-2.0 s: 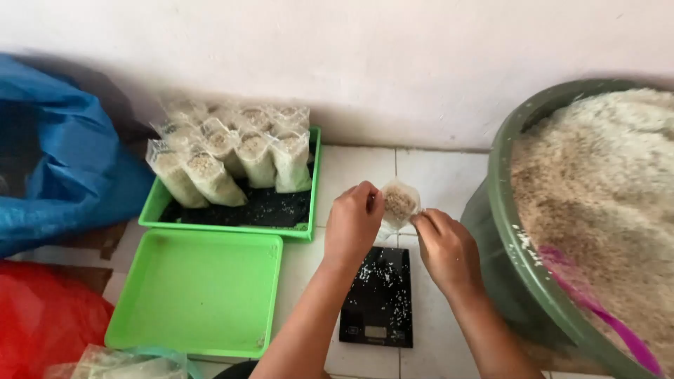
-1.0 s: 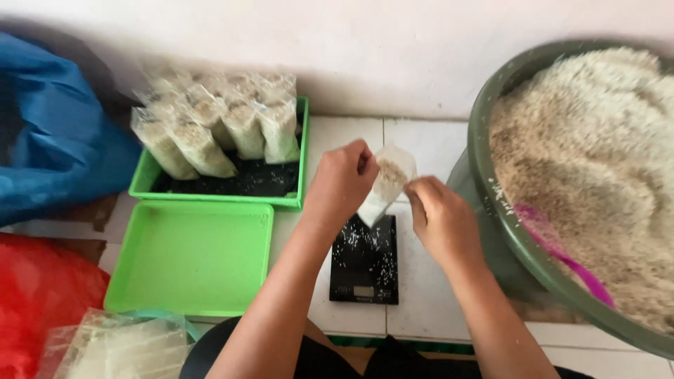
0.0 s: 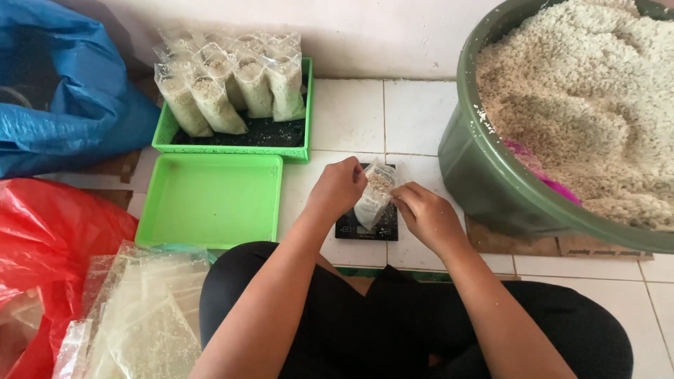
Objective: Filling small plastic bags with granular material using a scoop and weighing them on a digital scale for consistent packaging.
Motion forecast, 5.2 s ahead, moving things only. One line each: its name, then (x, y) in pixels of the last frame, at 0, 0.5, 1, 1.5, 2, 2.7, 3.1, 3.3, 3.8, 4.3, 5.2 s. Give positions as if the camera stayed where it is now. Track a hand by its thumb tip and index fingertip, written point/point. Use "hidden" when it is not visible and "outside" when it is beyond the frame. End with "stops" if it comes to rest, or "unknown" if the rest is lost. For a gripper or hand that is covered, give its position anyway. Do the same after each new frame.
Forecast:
small clear plastic bag of grains: (375, 196) (374, 188) (377, 182) (377, 182) (377, 182) (377, 182) (377, 182) (377, 182) (377, 182) (377, 182) (374, 192)
pink plastic scoop: (539, 175) (539, 175) (539, 175) (539, 175) (539, 175) (539, 175) (579, 154) (622, 175) (602, 187) (607, 171) (410, 168)
left hand: (364, 175)/(359, 179) (373, 164)/(355, 163) (368, 148)/(352, 156) (390, 142)/(390, 143) (531, 76)/(546, 98) outside (452, 169)/(457, 154) (461, 175)/(466, 154) (423, 150)/(425, 128) (379, 158)/(373, 138) (366, 170)/(360, 177)
right hand: (396, 202)/(392, 195) (400, 192)/(395, 179) (407, 188)/(404, 177) (496, 158)/(484, 148) (587, 102)/(580, 88) (570, 158)/(569, 161) (618, 186)/(600, 176) (667, 200)/(639, 176) (641, 200)/(620, 194) (656, 191)/(633, 198) (441, 185)/(439, 187)

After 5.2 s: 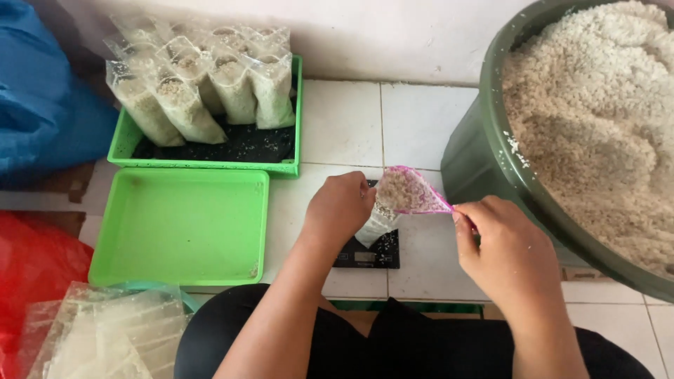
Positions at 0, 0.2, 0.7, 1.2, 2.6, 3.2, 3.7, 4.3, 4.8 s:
pink plastic scoop: (427, 198) (413, 202) (433, 195) (442, 189) (596, 204) (619, 190) (452, 195) (420, 198) (434, 192)
left hand: (371, 192)/(362, 199) (368, 188)/(360, 197) (379, 186)/(358, 194) (375, 170)/(356, 187) (494, 257)/(529, 221) (406, 147)/(412, 136) (372, 175)/(353, 184) (363, 181)/(360, 185) (363, 172)/(355, 184)
right hand: (464, 221)/(460, 222) (438, 224)/(441, 230) (462, 221)/(464, 222) (472, 217)/(472, 210) (616, 217)/(604, 237) (669, 218)/(660, 223) (484, 210)/(485, 218) (441, 222)/(445, 223) (456, 213)/(468, 231)

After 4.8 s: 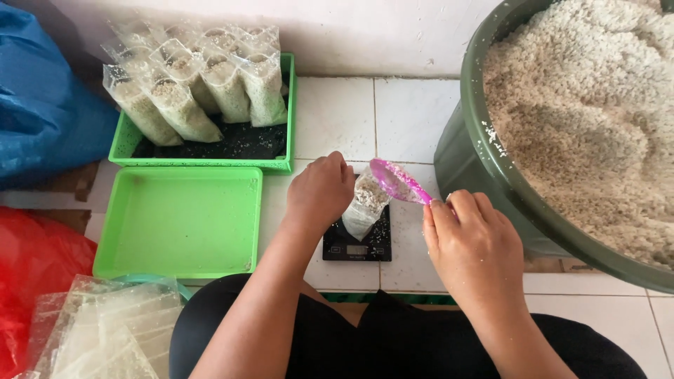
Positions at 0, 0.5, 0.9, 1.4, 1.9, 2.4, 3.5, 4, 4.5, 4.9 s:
pink plastic scoop: (408, 185) (413, 182) (413, 181) (418, 177) (400, 187) (385, 198) (405, 189) (578, 145) (632, 163) (481, 170)
left hand: (346, 168)/(339, 180) (341, 150)/(337, 160) (340, 159)/(338, 166) (316, 194)/(325, 186) (341, 211)/(342, 189) (347, 208)/(346, 186) (333, 201)/(330, 182) (388, 169)/(406, 155) (488, 241)/(517, 212) (368, 165)/(367, 152)
right hand: (431, 205)/(443, 223) (443, 200)/(450, 215) (445, 199)/(450, 215) (451, 196)/(453, 211) (421, 212)/(428, 211) (414, 220)/(418, 227) (437, 205)/(443, 210) (636, 179)/(637, 185) outside/(673, 205) (530, 190)/(531, 195)

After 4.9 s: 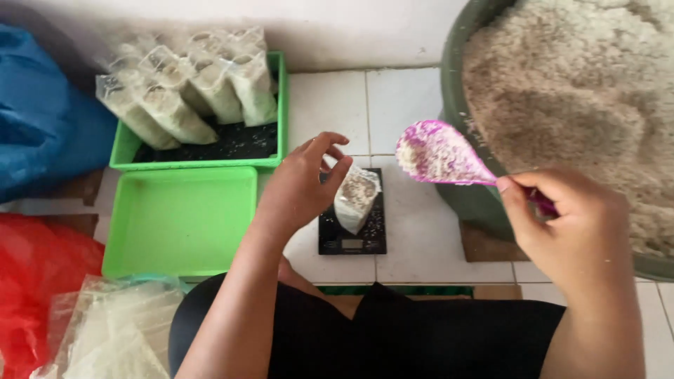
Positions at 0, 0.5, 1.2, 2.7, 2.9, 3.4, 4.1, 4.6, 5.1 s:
pink plastic scoop: (459, 162) (399, 178) (398, 176) (393, 174) (393, 174) (400, 173) (389, 179) (373, 190) (378, 189)
left hand: (348, 161)/(348, 148) (336, 166)/(327, 162) (337, 165)/(328, 162) (339, 166)/(329, 162) (338, 167)/(329, 163) (337, 165)/(329, 160) (335, 207)/(337, 177) (340, 208)/(338, 176) (340, 210)/(338, 177)
right hand: (507, 181)/(509, 186) (436, 187)/(439, 197) (434, 186)/(440, 197) (431, 184)/(434, 196) (432, 185)/(435, 195) (438, 184)/(441, 191) (416, 202)/(424, 206) (397, 213)/(406, 222) (413, 207)/(415, 211)

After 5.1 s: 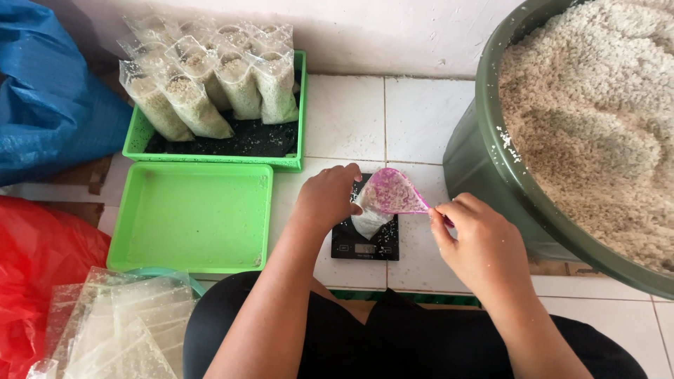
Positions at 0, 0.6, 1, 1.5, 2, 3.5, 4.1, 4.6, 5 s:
pink plastic scoop: (404, 197) (428, 186) (429, 185) (438, 182) (427, 183) (426, 188) (422, 186) (424, 188) (454, 176)
left hand: (358, 215)/(357, 183) (341, 163)/(342, 149) (342, 155)/(347, 141) (358, 153)/(358, 142) (362, 135)/(358, 130) (350, 143)/(352, 128) (349, 138)/(344, 125) stops
right hand: (439, 217)/(441, 221) (465, 203)/(465, 207) (467, 201)/(467, 207) (476, 199)/(476, 204) (464, 199)/(467, 209) (464, 202)/(469, 210) (462, 200)/(465, 210) (464, 200)/(463, 211) (496, 191)/(499, 200)

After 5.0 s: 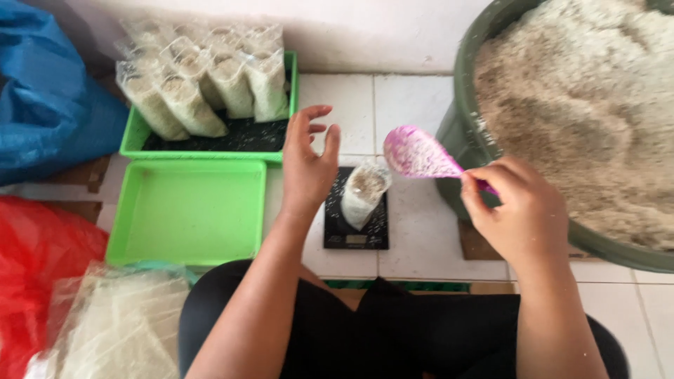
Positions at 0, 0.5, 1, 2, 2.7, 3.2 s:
small clear plastic bag of grains: (363, 195) (363, 195) (363, 195) (363, 194) (402, 173) (517, 165)
pink plastic scoop: (431, 159) (604, 179) (547, 191) (578, 202) (578, 202) hidden
left hand: (333, 128)/(329, 113) (458, 217)/(487, 191) (476, 235)/(497, 223) (362, 229)/(354, 168) (412, 204)/(392, 150) (512, 205)/(481, 146)
right hand: (470, 172)/(474, 180) (621, 204)/(608, 201) (563, 184)/(564, 187) (375, 212)/(373, 192) (424, 194)/(417, 194) (621, 150)/(634, 112)

